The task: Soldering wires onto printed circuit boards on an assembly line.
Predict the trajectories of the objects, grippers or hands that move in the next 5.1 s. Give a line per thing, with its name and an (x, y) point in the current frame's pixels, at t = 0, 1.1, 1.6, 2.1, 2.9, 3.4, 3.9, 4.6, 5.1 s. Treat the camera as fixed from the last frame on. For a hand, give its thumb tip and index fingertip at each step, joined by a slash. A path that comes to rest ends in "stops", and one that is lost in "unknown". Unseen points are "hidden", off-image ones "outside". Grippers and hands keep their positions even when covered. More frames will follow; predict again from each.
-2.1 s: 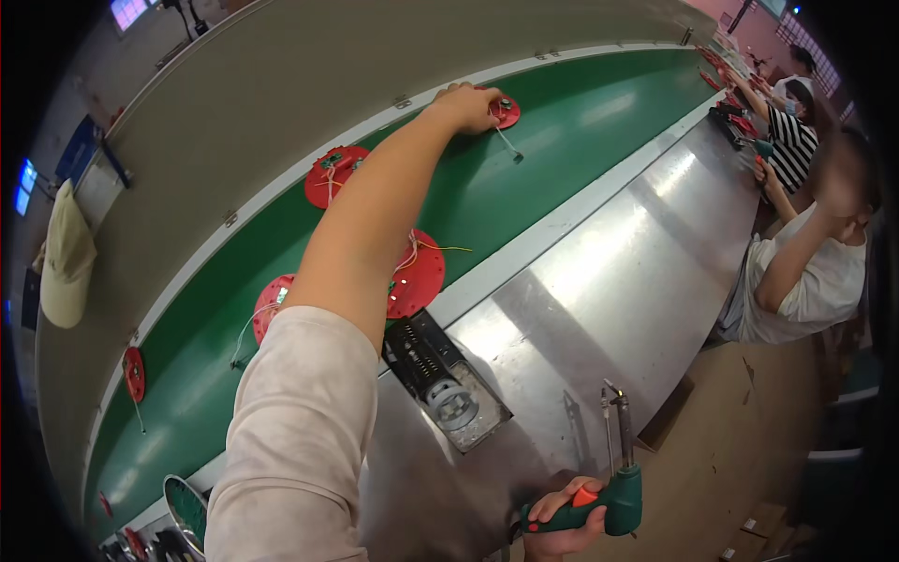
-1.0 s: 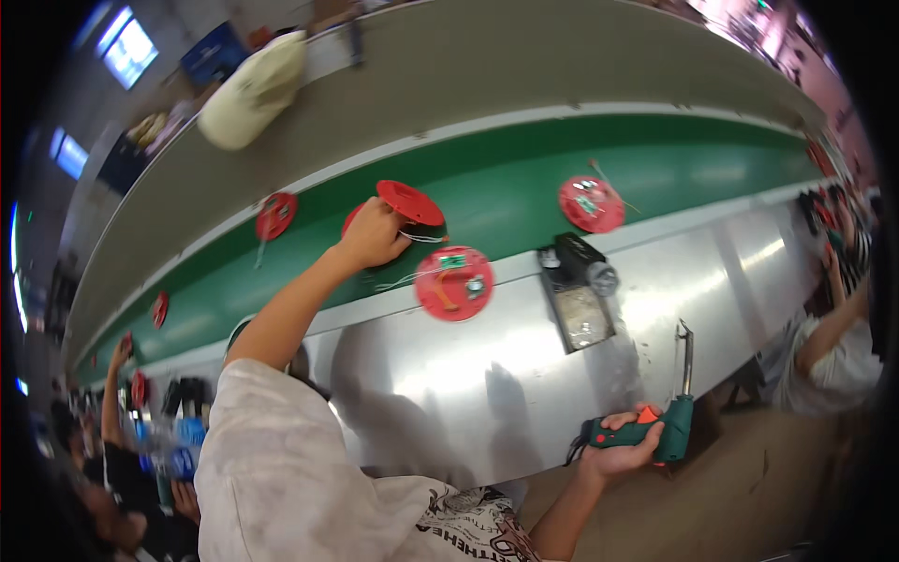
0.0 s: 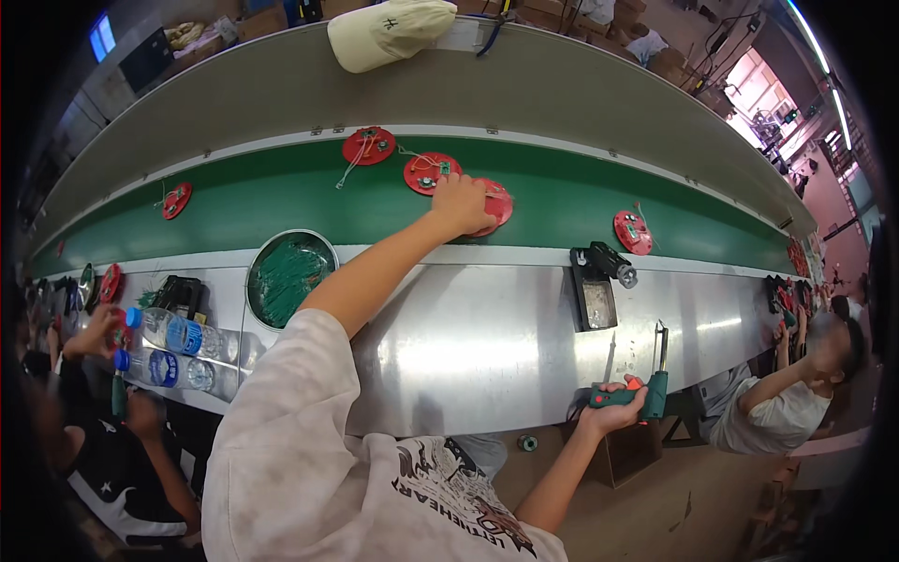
green soldering gun: (652, 395) (653, 394) (650, 396) (654, 393) (653, 387) (659, 381) (661, 376) stops
red disc with circuit board: (486, 205) (495, 274) stops
red disc with circuit board: (431, 173) (431, 173) (459, 182) (427, 273) stops
red disc with circuit board: hidden (506, 183) (534, 199) stops
red disc with circuit board: (368, 145) (368, 145) (368, 145) (442, 144) (404, 365) stops
left hand: (490, 219)/(476, 193) (501, 225)/(503, 193) (460, 195)/(454, 173) (460, 151)/(437, 145) (396, 355)/(422, 328) (370, 348)/(367, 318) (304, 271)/(311, 261) (306, 254)/(306, 241) (315, 260)/(314, 252)
right hand: (649, 389)/(631, 379) (648, 390)/(631, 381) (644, 390)/(629, 381) (649, 388)/(631, 380) (649, 383)/(632, 373) (652, 377)/(633, 369) (656, 372)/(638, 364) (652, 370)/(635, 363) (646, 366)/(631, 362)

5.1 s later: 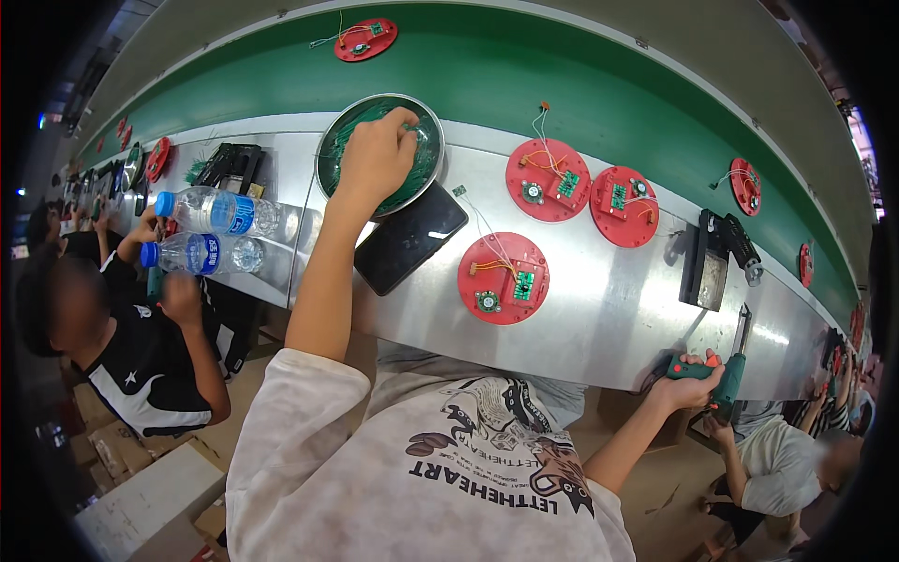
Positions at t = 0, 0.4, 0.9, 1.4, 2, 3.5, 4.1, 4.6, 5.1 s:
green soldering gun: (728, 377) (729, 377) (729, 378) (606, 384) (585, 380) (591, 380) (596, 374) (628, 377) (662, 361)
left hand: (411, 134)/(412, 124) (421, 135)/(418, 133) (433, 131)/(432, 125) (501, 287)/(503, 280) (505, 285)/(503, 282) (498, 288)/(504, 281) (498, 289)/(505, 283) (500, 292)/(501, 286) (498, 294)/(503, 273)
right hand: (724, 366)/(713, 353) (724, 368)/(714, 354) (723, 372)/(712, 354) (582, 396)/(592, 370) (555, 392)/(560, 374) (563, 395)/(568, 369) (564, 394)/(568, 371) (601, 389)/(607, 363) (641, 369)/(638, 344)

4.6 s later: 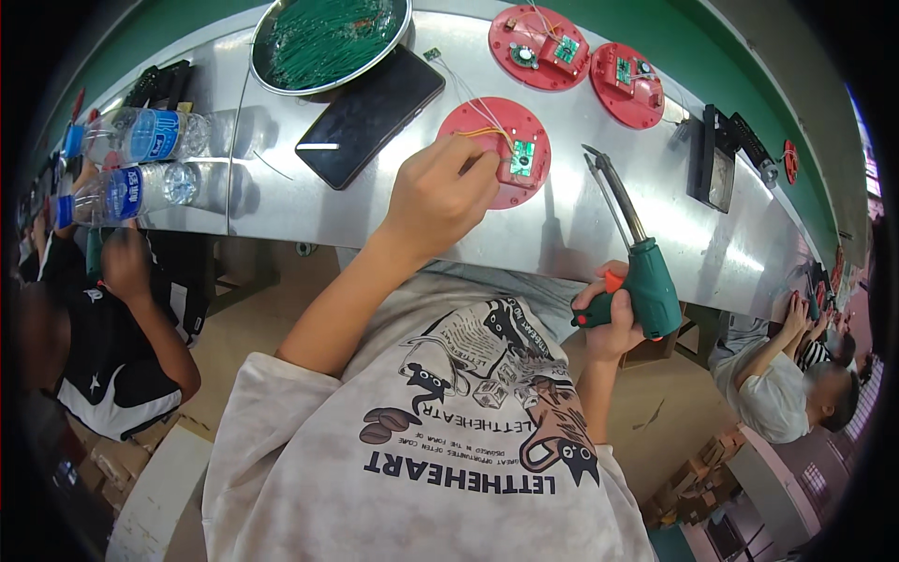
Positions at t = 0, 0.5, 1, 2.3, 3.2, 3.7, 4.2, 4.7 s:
green soldering gun: (648, 277) (683, 259) (680, 264) (700, 254) (694, 258) (599, 300) stops
red disc with circuit board: (494, 152) (501, 147) outside outside stops
red disc with circuit board: outside outside outside (489, 168) stops
left hand: (488, 173)/(490, 164) (489, 173)/(496, 143) outside (507, 150)/(489, 142) (353, 15)/(351, 12) (460, 172)/(465, 159) (473, 185)/(485, 174) (478, 184)/(488, 176)
right hand: (620, 291)/(619, 261) (661, 268)/(652, 240) (664, 266)/(653, 242) (690, 249)/(673, 235) (680, 253)/(661, 239) (565, 308)/(573, 285) (559, 319)/(566, 290) (566, 318)/(567, 297)

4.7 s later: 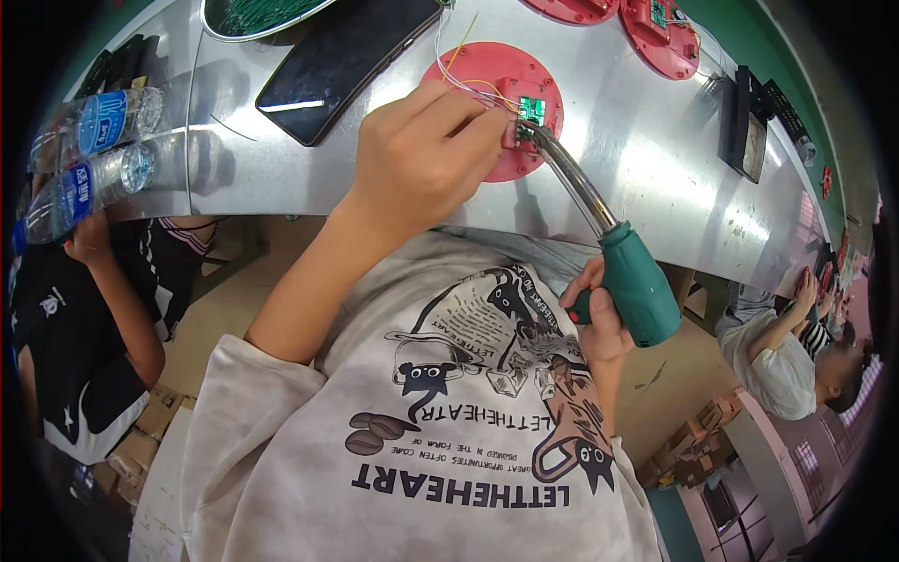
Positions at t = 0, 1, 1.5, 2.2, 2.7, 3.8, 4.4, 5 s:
green soldering gun: (634, 273) (635, 273) (658, 279) (651, 279) (632, 280) (631, 275) (661, 274) (735, 248)
left hand: (487, 131)/(500, 121) (488, 131)/(496, 122) (488, 129)/(496, 123) (483, 130)/(488, 115) (475, 135)/(501, 103) (486, 139)/(493, 130) stops
right hand: (591, 293)/(590, 266) (595, 293)/(591, 258) (619, 300)/(612, 257) (612, 298)/(606, 253) (587, 295)/(593, 252) (592, 297)/(590, 264) (626, 290)/(618, 255) (715, 256)/(705, 222)

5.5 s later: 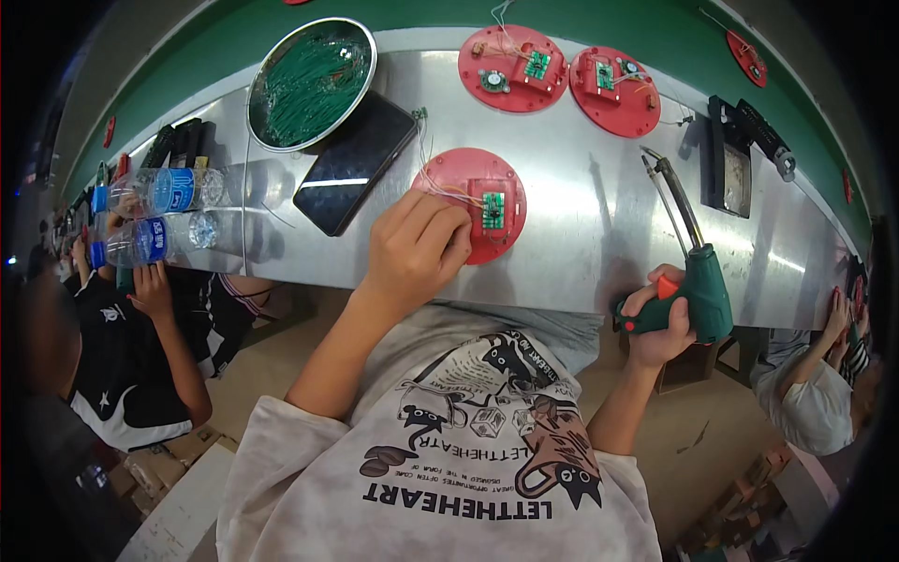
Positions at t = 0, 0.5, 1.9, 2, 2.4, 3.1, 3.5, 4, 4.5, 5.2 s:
green soldering gun: (704, 287) (668, 305) (634, 317) (639, 313) (707, 302) (732, 298) (728, 309) (726, 320) (731, 328) (738, 319)
red disc with circuit board: (468, 205) (468, 205) (468, 205) (468, 205) (468, 205) (458, 209) (572, 156) outside stops
red disc with circuit board: outside outside outside outside outside outside outside (722, 25) (685, 114) (508, 184)
red disc with circuit board: (110, 131) (110, 131) (110, 131) (110, 131) (110, 131) (110, 131) (110, 131) (110, 131) (110, 131) outside
left hand: (463, 226)/(462, 221) (466, 229)/(463, 224) (469, 227)/(467, 219) (469, 229)/(467, 219) (469, 227)/(467, 220) (469, 230)/(454, 194) (520, 179)/(545, 102) (715, 42)/(705, 6) (701, 103)/(684, 92) outside
right hand: (681, 301)/(671, 268) (639, 324)/(633, 285) (604, 338)/(608, 300) (608, 337)/(612, 300) (686, 315)/(676, 288) (714, 305)/(705, 284) (713, 314)/(705, 288) (717, 318)/(707, 294) (724, 320)/(717, 299) (730, 313)/(719, 295)

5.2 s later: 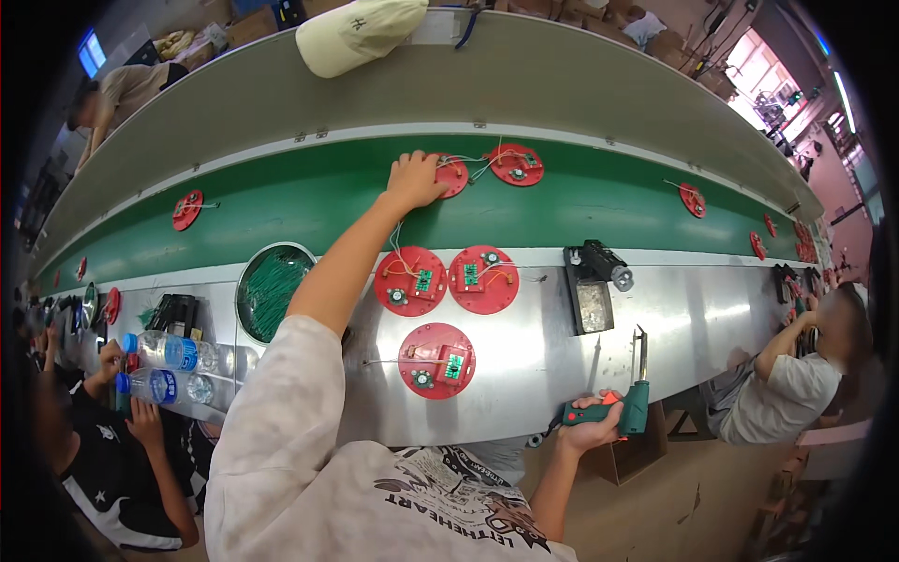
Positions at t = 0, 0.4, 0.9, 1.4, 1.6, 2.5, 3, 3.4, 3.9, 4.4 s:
green soldering gun: (634, 405) (632, 406) (634, 397) (643, 396) (641, 401) (645, 404) (643, 402) (643, 402) (624, 432) (504, 455)
red disc with circuit board: (441, 176) (414, 179) (495, 363) (508, 354) stops
left hand: (444, 183)/(436, 158) (415, 194)/(407, 172) (501, 370)/(496, 330) (401, 370)/(389, 342) (308, 297)/(307, 285) (285, 278)/(290, 269) (291, 276)/(291, 274) (305, 281)/(304, 276) (309, 293)/(308, 288) (394, 393)/(391, 391)
right hand: (623, 403)/(611, 394) (622, 401)/(611, 392) (624, 395)/(609, 384) (634, 393)/(618, 380) (632, 397)/(616, 384) (636, 401)/(619, 388) (637, 401)/(619, 389) (637, 401)/(619, 387) (609, 438)/(597, 417) (482, 472)/(485, 445)

